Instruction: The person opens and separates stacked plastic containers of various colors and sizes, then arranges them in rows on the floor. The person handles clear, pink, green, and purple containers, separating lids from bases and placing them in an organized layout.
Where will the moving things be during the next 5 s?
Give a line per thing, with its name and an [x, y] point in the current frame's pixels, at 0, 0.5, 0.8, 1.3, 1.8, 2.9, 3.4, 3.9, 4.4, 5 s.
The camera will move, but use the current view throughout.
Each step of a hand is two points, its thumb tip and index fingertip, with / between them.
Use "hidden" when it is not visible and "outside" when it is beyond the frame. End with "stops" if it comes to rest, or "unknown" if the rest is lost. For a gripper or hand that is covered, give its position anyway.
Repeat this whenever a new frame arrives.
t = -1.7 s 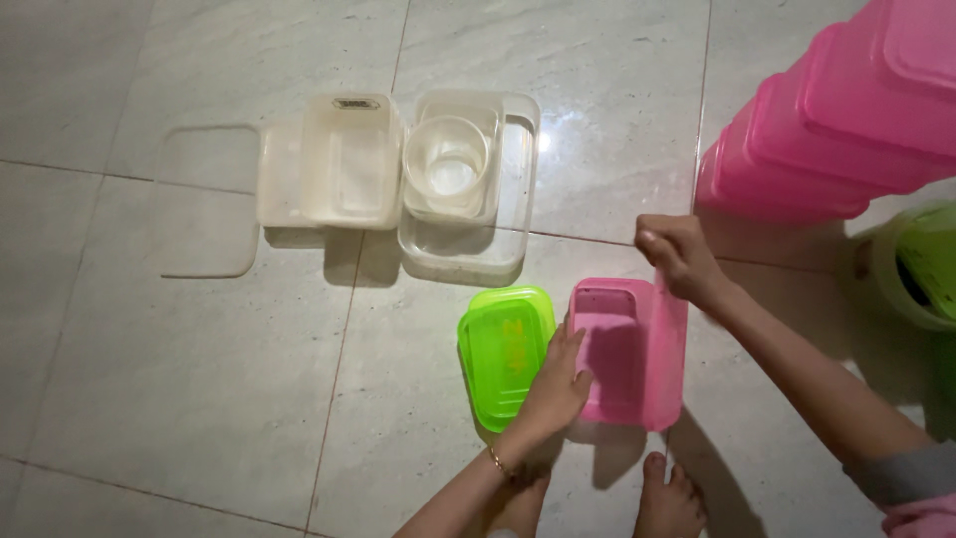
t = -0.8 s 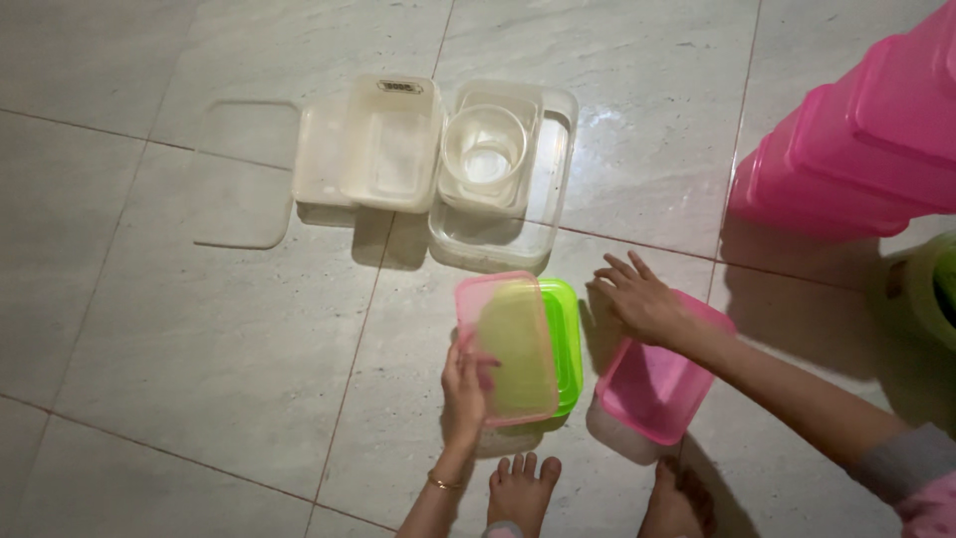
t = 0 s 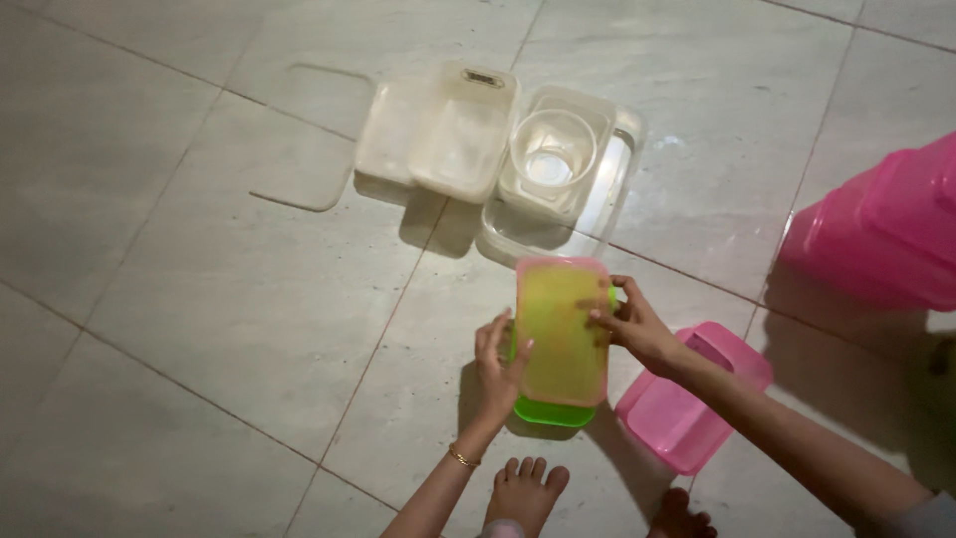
small pink container base: [692, 399] [692, 399] [692, 399] [692, 399] [692, 399] [668, 315] [664, 220] [681, 208] stops
small translucent pink lid: [563, 332] [469, 287] [340, 188] [391, 129] [378, 133] stops
green plastic lid: [562, 338] [459, 291] [333, 193] [382, 134] [372, 137] stops
pink container base: outside outside outside outside outside outside outside outside [850, 369] [706, 416]
pink rectangular lid: outside outside outside outside outside outside outside outside [885, 357] [723, 408]
left hand: [531, 340]/[508, 311] [444, 352]/[440, 336] [334, 248]/[331, 247] [373, 167]/[347, 171] [429, 182]/[395, 171] [624, 307]/[621, 287] [619, 223]/[617, 197] [686, 243]/[678, 192] [750, 330]/[750, 292] [668, 408]/[659, 372]
right hand: [594, 311]/[600, 286] [507, 273]/[514, 240] [472, 274]/[474, 251] [495, 271]/[493, 261] [632, 241]/[617, 233] [918, 326]/[921, 331] outside outside outside/[929, 318] [736, 333]/[732, 329]

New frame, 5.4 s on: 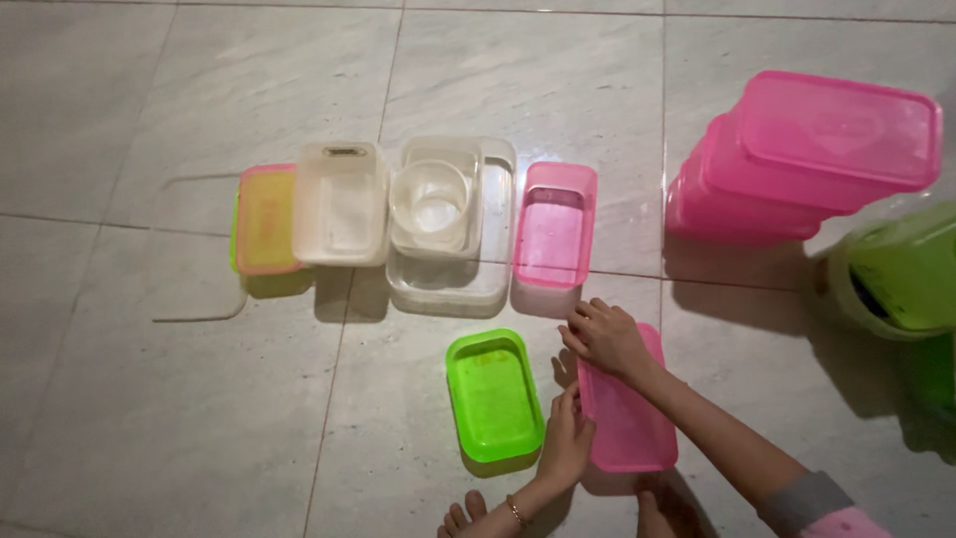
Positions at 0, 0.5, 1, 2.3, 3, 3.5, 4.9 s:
pink container base: [624, 403] [624, 400] [622, 401] [584, 316] [563, 210] [554, 210] [554, 210]
pink rectangular lid: [627, 396] [626, 392] [625, 392] [719, 450] [624, 312] [620, 314] [268, 198]
left hand: [591, 420]/[578, 381] [592, 420]/[575, 371] [595, 420]/[567, 367] [552, 360]/[542, 308] [524, 258]/[522, 209] [537, 251]/[514, 207] [230, 227]/[208, 224]
right hand: [565, 332]/[577, 329] [567, 326]/[569, 322] [564, 327]/[567, 324] [631, 316]/[625, 283] [598, 216]/[598, 200] [601, 206]/[637, 173] [537, 260]/[536, 226]

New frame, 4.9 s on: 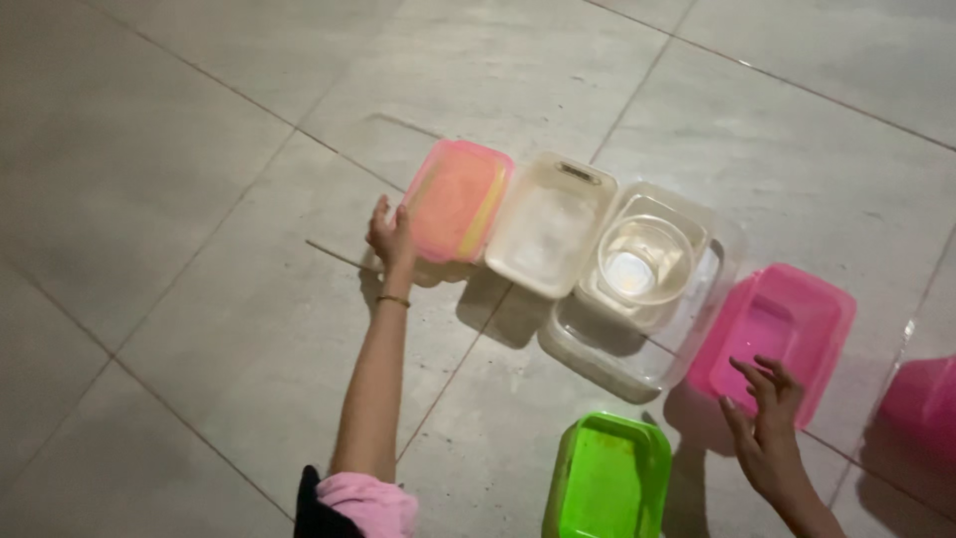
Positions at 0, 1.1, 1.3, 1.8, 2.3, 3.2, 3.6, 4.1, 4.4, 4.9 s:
pink rectangular lid: [453, 200] [453, 223] stops
pink container base: hidden outside outside [774, 512] outside outside outside outside outside [804, 408]
pink rectangular lid: hidden outside outside [798, 513] outside outside outside outside outside outside
left hand: [403, 210]/[384, 198] [776, 515]/[784, 454] [771, 514]/[779, 456] [746, 527]/[734, 461] outside/[682, 486] [702, 531]/[669, 461] [708, 529]/[664, 462] [686, 516]/[677, 463] [678, 526]/[705, 459] [756, 438]/[758, 366]
right hand: [723, 399]/[736, 361] outside outside outside outside [664, 440]/[678, 452] [678, 441]/[683, 451] [795, 485]/[800, 501] outside/[799, 499] [844, 472]/[905, 413]

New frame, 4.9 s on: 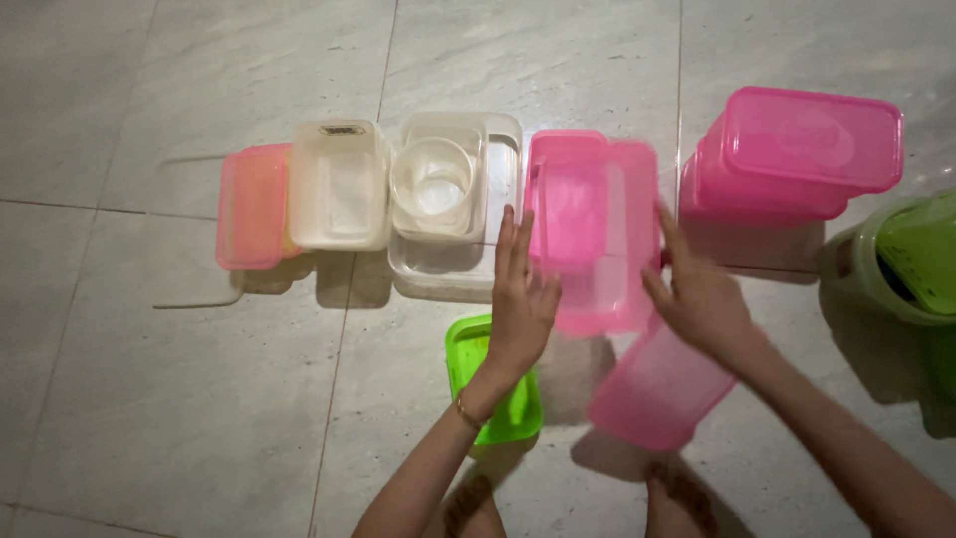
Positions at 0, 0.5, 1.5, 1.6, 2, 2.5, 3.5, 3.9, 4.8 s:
pink container base: [595, 236] [574, 182] [573, 176] stops
pink rectangular lid: [666, 381] [628, 311] [650, 297] [652, 311] [603, 334] [354, 277] [264, 178] [274, 204] [274, 204]
left hand: [551, 277]/[527, 216] [543, 248]/[527, 198] [548, 255]/[531, 207] [555, 256]/[529, 207] [558, 375]/[561, 344] [304, 343]/[300, 318] [315, 384]/[313, 365] [488, 343]/[479, 307] [581, 357]/[583, 330]
right hand: [646, 273]/[669, 204] [615, 202]/[629, 146] [602, 206]/[603, 177] [603, 211]/[613, 171] [573, 220]/[597, 190] [386, 328]/[383, 302] [281, 224]/[296, 220] [496, 313]/[479, 306] [814, 169]/[806, 179]

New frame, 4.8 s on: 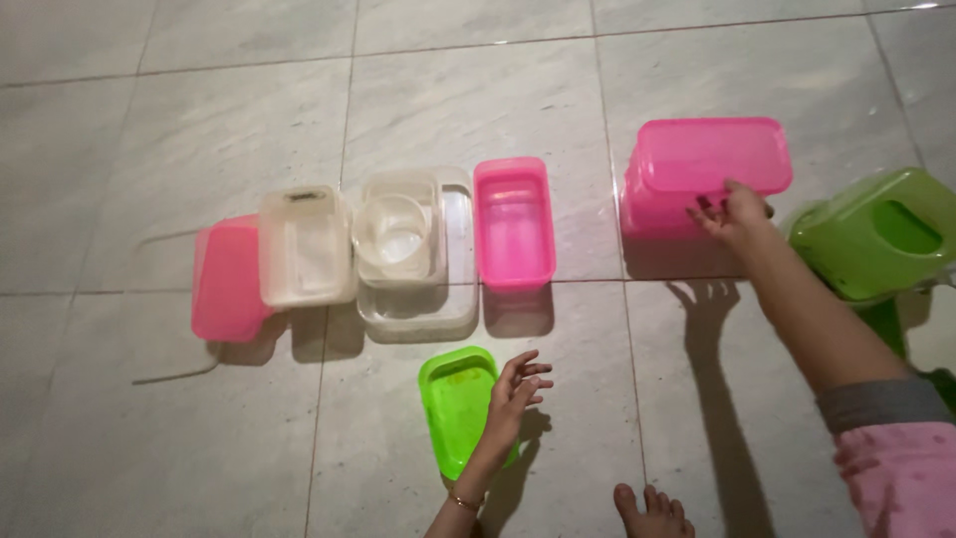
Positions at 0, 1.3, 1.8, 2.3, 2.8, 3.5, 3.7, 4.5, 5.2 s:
pink container base: [696, 187] [596, 384] [583, 388] [571, 377] [546, 370] [549, 354] [543, 312] [509, 173] [508, 209]
pink rectangular lid: [714, 155] [592, 373] [580, 379] [567, 367] [567, 364] [701, 434] [635, 408] [601, 250] [577, 307]
left hand: [535, 379]/[536, 353] [596, 422]/[564, 415] [593, 432]/[550, 430] [581, 421]/[525, 372] [523, 376]/[517, 346] [533, 407]/[499, 365] [527, 368]/[498, 329] [496, 225]/[464, 180] [487, 255]/[465, 219]
right hand: [725, 177]/[722, 186] [546, 367]/[541, 359] [515, 338]/[526, 327] [508, 315]/[508, 310] [528, 280]/[536, 300] [591, 350]/[581, 309] [589, 314]/[582, 260] [551, 167]/[543, 134] [542, 210]/[554, 170]

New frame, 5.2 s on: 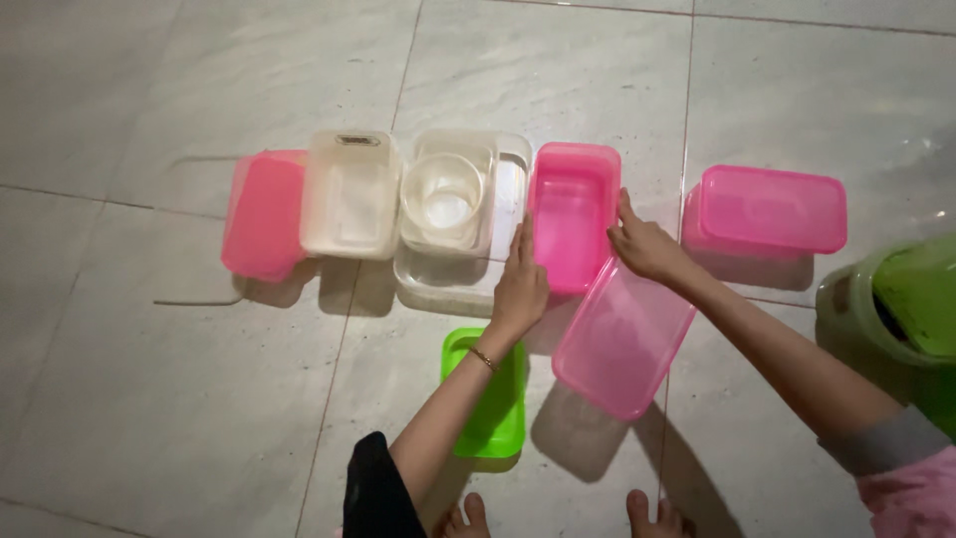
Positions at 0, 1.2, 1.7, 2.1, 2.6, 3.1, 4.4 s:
pink rectangular lid: [624, 338] [234, 215] [257, 196] [255, 219] stops
pink container base: [759, 229] [759, 229] [759, 229] [759, 229] [734, 235] [701, 268] [619, 380]
pink rectangular lid: [772, 209] [772, 209] [772, 209] [772, 209] [747, 217] [710, 257] [624, 369]
left hand: [540, 263]/[526, 221] [180, 328]/[169, 312] [274, 352]/[277, 331] [396, 318]/[385, 288] [574, 363]/[573, 330] [577, 393]/[569, 357] [584, 433]/[546, 361]
right hand: [608, 223]/[630, 180] [286, 257]/[293, 242] [291, 236]/[310, 218] [396, 281]/[383, 272] [682, 272]/[699, 252] [660, 302]/[668, 286] [574, 475]/[565, 455]

